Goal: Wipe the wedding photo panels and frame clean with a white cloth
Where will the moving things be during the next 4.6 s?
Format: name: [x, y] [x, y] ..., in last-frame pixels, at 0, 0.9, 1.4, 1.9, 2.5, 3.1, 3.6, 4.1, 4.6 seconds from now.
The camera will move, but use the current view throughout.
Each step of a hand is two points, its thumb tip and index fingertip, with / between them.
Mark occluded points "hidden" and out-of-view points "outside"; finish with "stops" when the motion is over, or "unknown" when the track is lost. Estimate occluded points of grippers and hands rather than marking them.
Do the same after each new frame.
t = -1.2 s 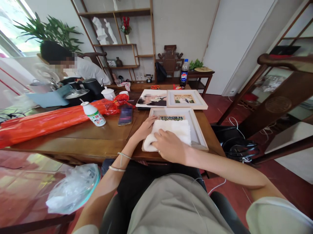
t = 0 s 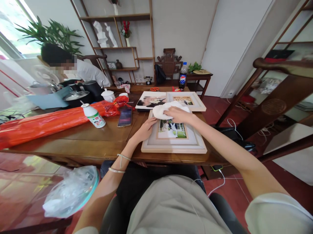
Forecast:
white cloth: [170, 109] [191, 128] [187, 134] [190, 115] [183, 133] [176, 132] [186, 114] [190, 138] [188, 111]
right hand: [174, 118]/[165, 116] [190, 140]/[178, 135] [190, 145]/[177, 144] [188, 126]/[179, 122] [186, 145]/[174, 143] [176, 145]/[166, 144] [189, 125]/[179, 124] [194, 152]/[182, 150] [187, 121]/[178, 116]

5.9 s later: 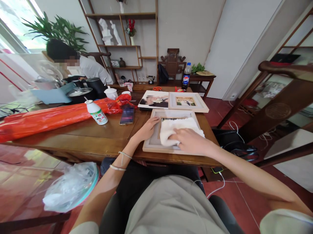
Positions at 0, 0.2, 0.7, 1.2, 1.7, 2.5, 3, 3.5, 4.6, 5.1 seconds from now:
white cloth: [181, 131] [181, 136] [175, 122] [172, 132] [175, 140] [167, 111] [194, 112] [186, 143] [195, 114] [188, 134]
left hand: [154, 126]/[162, 121] [154, 125]/[161, 121] [154, 125]/[162, 121] [156, 124]/[161, 121] [154, 124]/[161, 120] [161, 128]/[162, 122] stops
right hand: [181, 141]/[169, 139] [181, 148]/[170, 146] [170, 130]/[166, 132] [164, 143]/[161, 142] [168, 155]/[164, 155] [171, 119]/[162, 118] [191, 118]/[186, 121] [192, 155]/[179, 155] [196, 123]/[186, 123] [187, 150]/[177, 146]

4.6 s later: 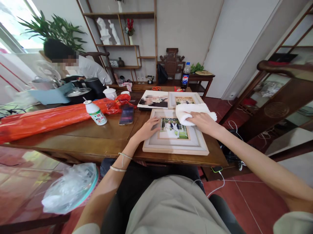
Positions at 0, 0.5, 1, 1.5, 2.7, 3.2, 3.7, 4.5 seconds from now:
white cloth: [195, 114] [188, 134] [188, 111] [190, 129] [193, 114] [184, 129] [192, 116] [171, 133]
right hand: [196, 122]/[186, 122] [187, 150]/[177, 146] [185, 120]/[178, 116] [193, 142]/[181, 137] [191, 123]/[181, 118] [189, 139]/[175, 139] [191, 124]/[180, 121] [166, 146]/[162, 147]

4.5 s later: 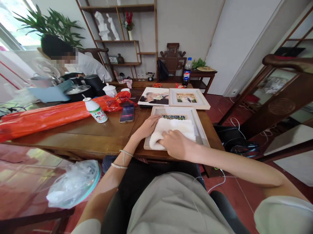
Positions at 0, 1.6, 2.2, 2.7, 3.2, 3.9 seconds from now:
white cloth: [173, 131] [194, 109] [170, 133] [215, 135] [195, 111] [194, 113]
left hand: [158, 120]/[163, 118] [158, 123]/[162, 118] [158, 118]/[161, 116] [163, 127]/[163, 117] stops
right hand: [168, 144]/[163, 145] [192, 116]/[185, 116] [167, 145]/[160, 146] [213, 141]/[204, 145] [196, 120]/[188, 119] [193, 124]/[183, 118]

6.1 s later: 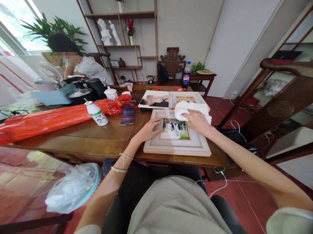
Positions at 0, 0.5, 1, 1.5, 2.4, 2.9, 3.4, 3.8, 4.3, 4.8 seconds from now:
white cloth: [193, 112] [185, 133] [190, 117] [178, 133] [174, 136] [207, 132] [191, 119] [182, 110] [197, 132] [193, 127]
left hand: [163, 130]/[164, 121] [163, 129]/[164, 121] [163, 130]/[164, 121] [160, 124]/[164, 121] stops
right hand: [190, 121]/[181, 116] [183, 146]/[172, 144] [187, 127]/[179, 124] [174, 146]/[166, 145] [163, 148]/[160, 148] [203, 141]/[194, 142] unknown

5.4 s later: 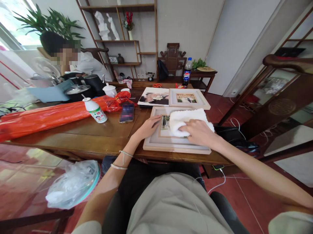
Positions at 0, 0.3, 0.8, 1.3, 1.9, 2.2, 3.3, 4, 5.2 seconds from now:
white cloth: [190, 123] [192, 128] [191, 115] [194, 115] [192, 137] [188, 129] [187, 114] [175, 136] [202, 113]
right hand: [192, 134]/[180, 131] [191, 138]/[179, 133] [191, 126]/[181, 122] [191, 125]/[181, 117] [193, 150]/[179, 145] [188, 141]/[174, 136] [184, 124]/[174, 121] [169, 147]/[163, 146] [203, 123]/[190, 119]

